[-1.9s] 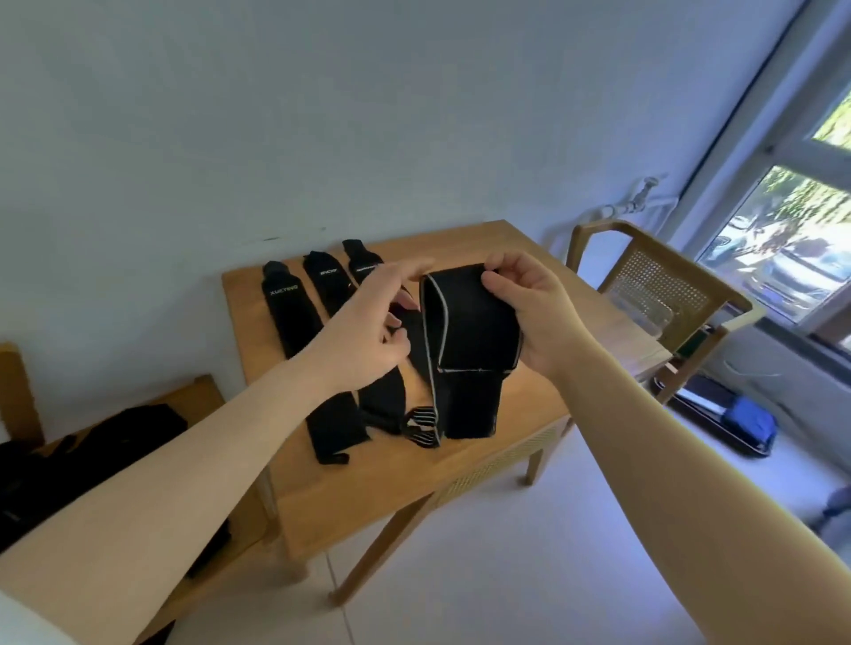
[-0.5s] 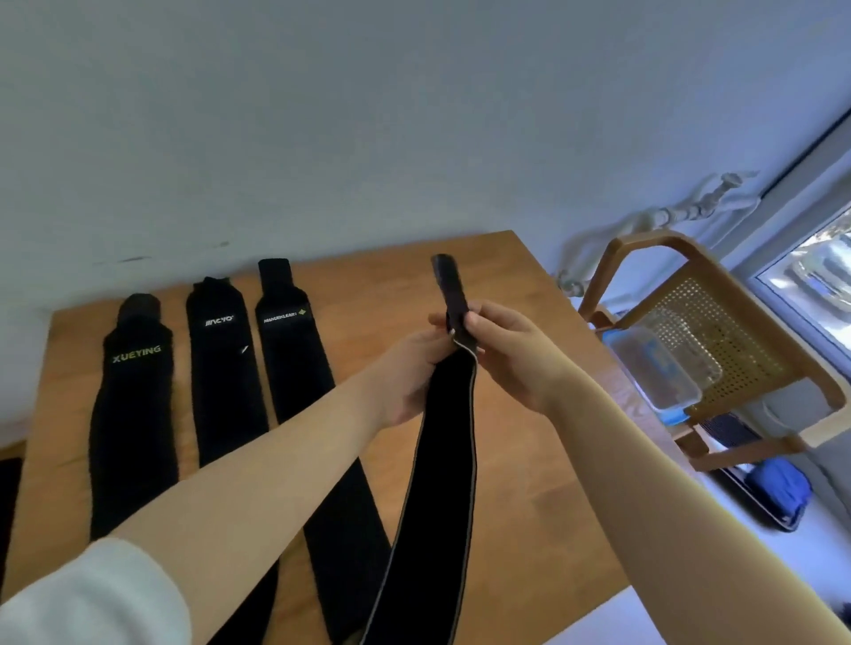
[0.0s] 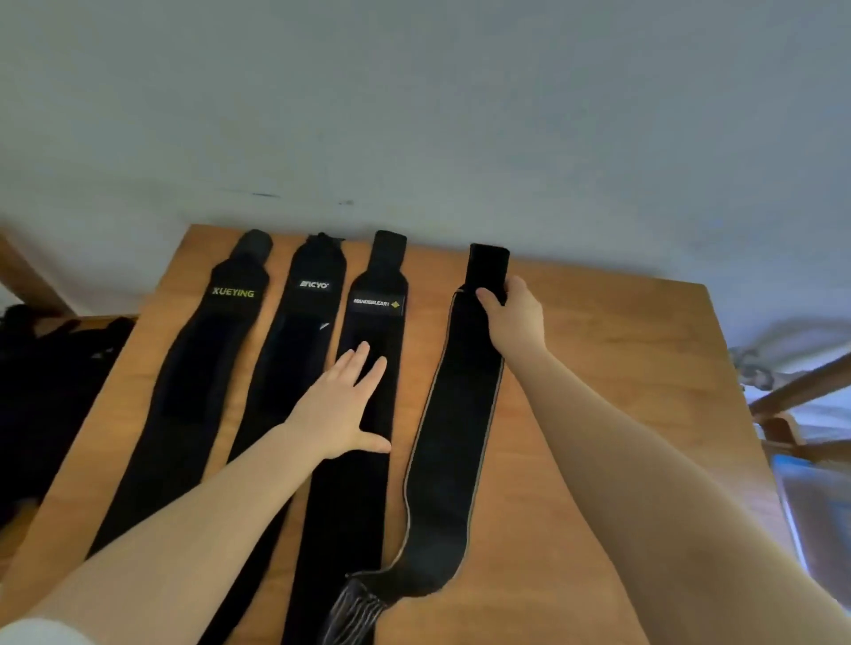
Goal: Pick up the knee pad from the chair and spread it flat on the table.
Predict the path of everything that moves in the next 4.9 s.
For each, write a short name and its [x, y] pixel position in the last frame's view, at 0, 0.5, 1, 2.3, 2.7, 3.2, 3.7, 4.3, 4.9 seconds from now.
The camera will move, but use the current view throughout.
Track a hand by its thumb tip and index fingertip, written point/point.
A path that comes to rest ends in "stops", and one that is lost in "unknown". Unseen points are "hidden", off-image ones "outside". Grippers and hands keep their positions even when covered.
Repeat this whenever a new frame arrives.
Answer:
black wrap with white edging and striped loop: [455, 432] [429, 443] [453, 474] hidden hidden hidden hidden [450, 449] [450, 449]
black wrap with yellow XUEYING logo: hidden hidden hidden [80, 351] [80, 351] [113, 351] outside outside outside
left hand: [393, 441]/[385, 349] [392, 435]/[385, 349] [380, 435]/[370, 370] outside outside [1, 408]/[20, 360] outside outside outside
right hand: [480, 285]/[493, 286] [413, 412]/[449, 349] [421, 452]/[443, 368] outside [9, 372]/[20, 339] [60, 352]/[60, 338] outside outside outside

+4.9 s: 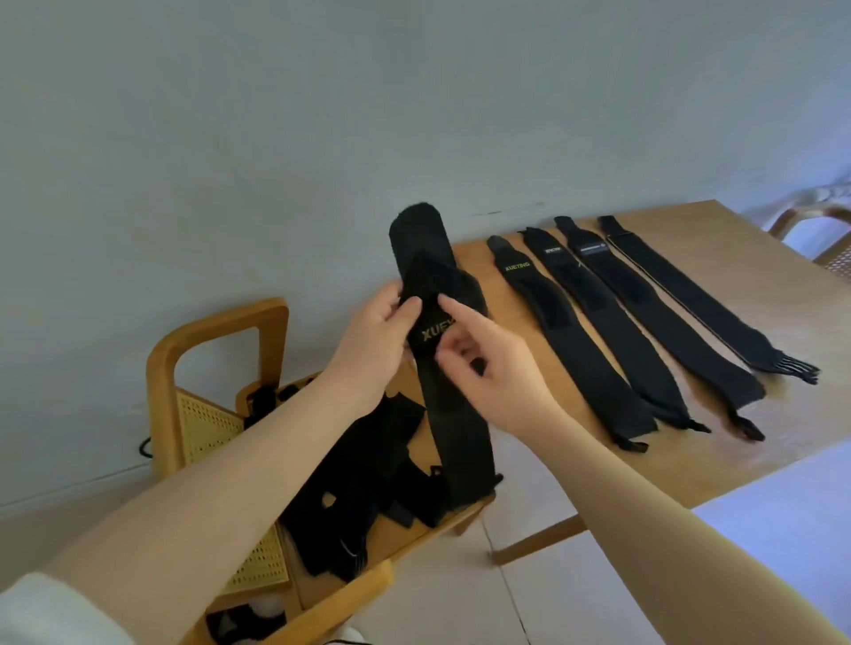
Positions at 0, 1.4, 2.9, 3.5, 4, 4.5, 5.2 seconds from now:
black wrap with yellow XUEYING logo: [449, 379] [657, 411] [585, 401] [580, 385] [581, 403] [580, 395] [582, 395]
left hand: [418, 296]/[438, 280] [600, 322]/[594, 315] [524, 302]/[514, 281] [515, 304]/[512, 278] [525, 316]/[505, 286] [539, 305]/[507, 282] [535, 314]/[502, 277]
right hand: [440, 348]/[441, 287] [651, 296]/[643, 292] [541, 295]/[540, 296] [554, 288]/[540, 293] [535, 296]/[536, 300] [567, 314]/[567, 318] [584, 353]/[589, 364]

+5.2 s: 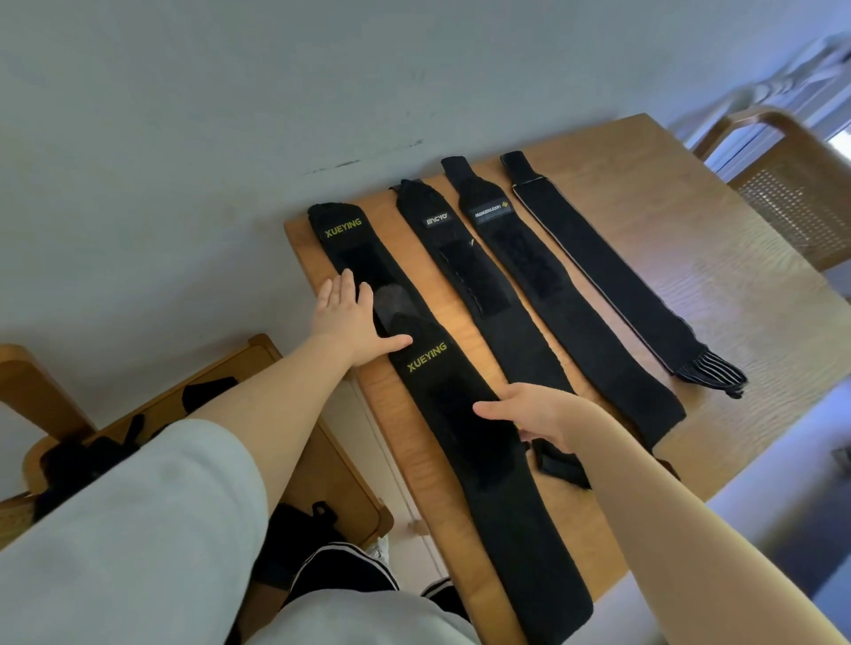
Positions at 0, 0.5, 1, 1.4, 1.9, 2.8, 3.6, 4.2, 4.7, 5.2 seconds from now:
black wrap with yellow XUEYING logo: [476, 439] [490, 448] [462, 426] stops
black BOKEERSI wrap: hidden hidden hidden [241, 488] [241, 488] [159, 495] [91, 492] [4, 528] outside outside
left hand: [409, 336]/[365, 275] [448, 368]/[433, 335] [452, 418]/[423, 349] [221, 548]/[210, 513] [72, 627]/[77, 600] outside/[50, 532] outside outside outside outside
right hand: [471, 402]/[484, 397] [479, 417]/[472, 379] [476, 447]/[467, 395] [301, 525]/[292, 506] [212, 558]/[218, 537] [34, 536]/[9, 533] outside outside outside outside

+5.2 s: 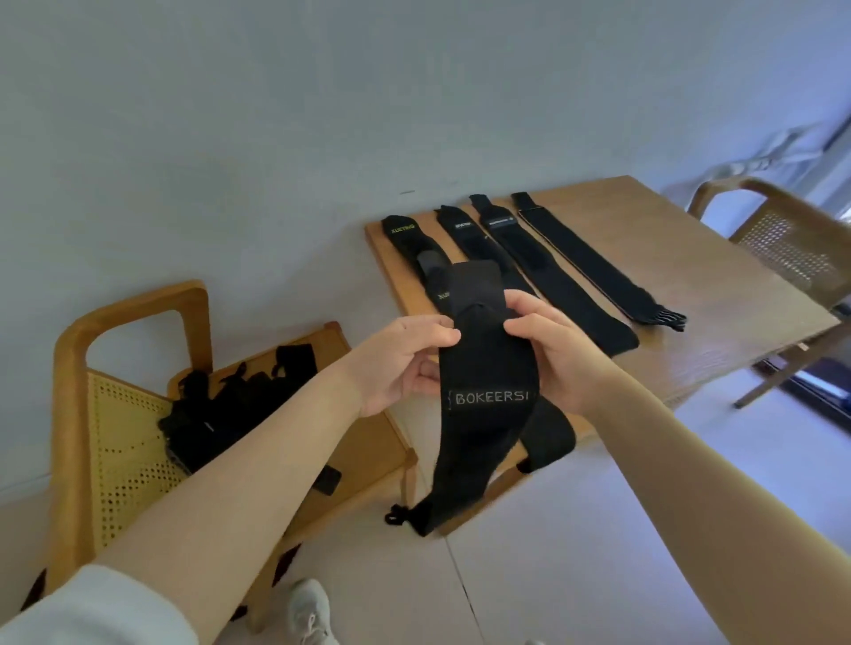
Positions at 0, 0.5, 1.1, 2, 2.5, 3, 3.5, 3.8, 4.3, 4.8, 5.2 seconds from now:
black BOKEERSI wrap: [481, 419] [672, 410] [621, 327] [578, 328] [586, 340] [593, 328] stops
left hand: [461, 331]/[485, 339] [663, 328]/[678, 333] [556, 263]/[553, 256] [530, 285]/[501, 243] [524, 283]/[501, 243] [541, 277]/[541, 264] [571, 313]/[541, 267] [567, 320]/[539, 266] [507, 329]/[494, 292] [272, 422]/[265, 413] [194, 416]/[194, 405]
right hand: [496, 319]/[474, 303] [683, 283]/[666, 273] [601, 232]/[595, 230] [532, 246]/[528, 248] [537, 264]/[538, 267] [542, 260]/[540, 260] [568, 306]/[562, 285] [563, 321]/[563, 290] [557, 339]/[532, 318] [373, 379]/[366, 390] [286, 400]/[282, 411]

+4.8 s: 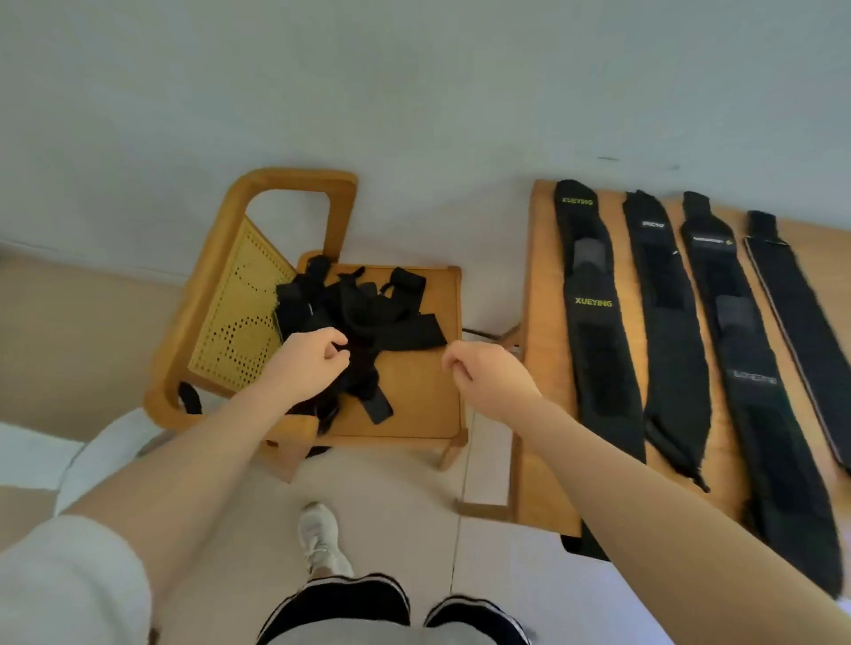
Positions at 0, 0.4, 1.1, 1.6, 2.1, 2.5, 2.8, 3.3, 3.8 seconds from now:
black wrap with yellow XUEYING logo: [383, 326] [383, 326] [385, 328] [412, 281] [367, 230] [331, 299] [314, 307] [376, 326] [566, 534]
left hand: [344, 348]/[345, 335] [294, 302]/[300, 291] [345, 345]/[352, 331] [367, 313]/[369, 313] [330, 201]/[335, 180] [271, 276]/[308, 240] [258, 228]/[291, 224] [332, 250]/[351, 233] [571, 416]/[578, 435]
right hand: [456, 360]/[444, 366] [373, 328]/[366, 336] [370, 323]/[371, 326] [410, 260]/[399, 242] [367, 176]/[370, 179] [351, 229]/[357, 249] [321, 278]/[333, 251] [368, 278]/[369, 249] [588, 454]/[581, 419]

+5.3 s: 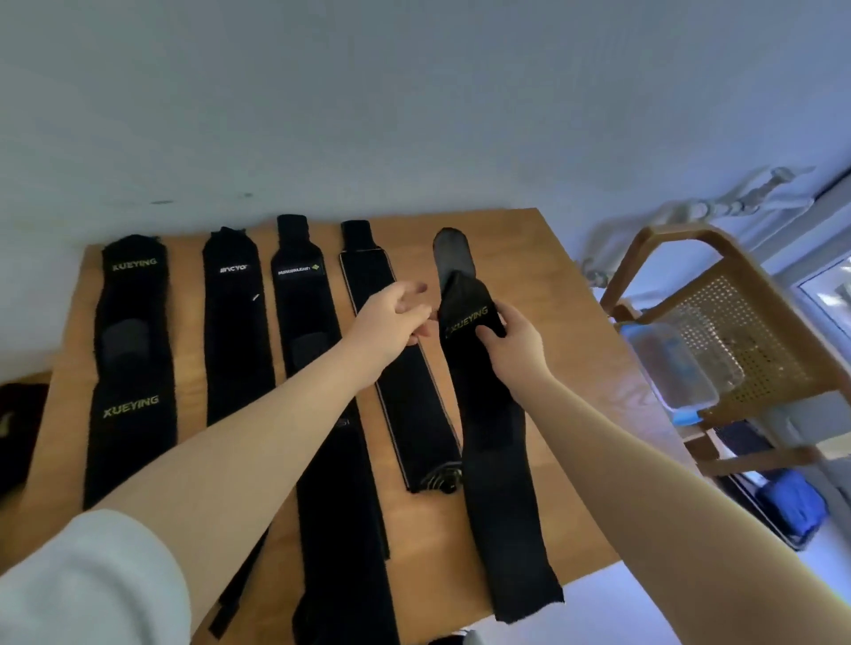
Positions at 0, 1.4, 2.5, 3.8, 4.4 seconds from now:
black wrap with yellow XUEYING logo: [489, 419] [504, 372] [437, 354] hidden hidden
left hand: [426, 303]/[428, 283] [442, 427]/[404, 358] [229, 472]/[212, 419] outside outside
right hand: [482, 321]/[483, 299] [461, 386]/[467, 328] [273, 415]/[258, 416] outside outside

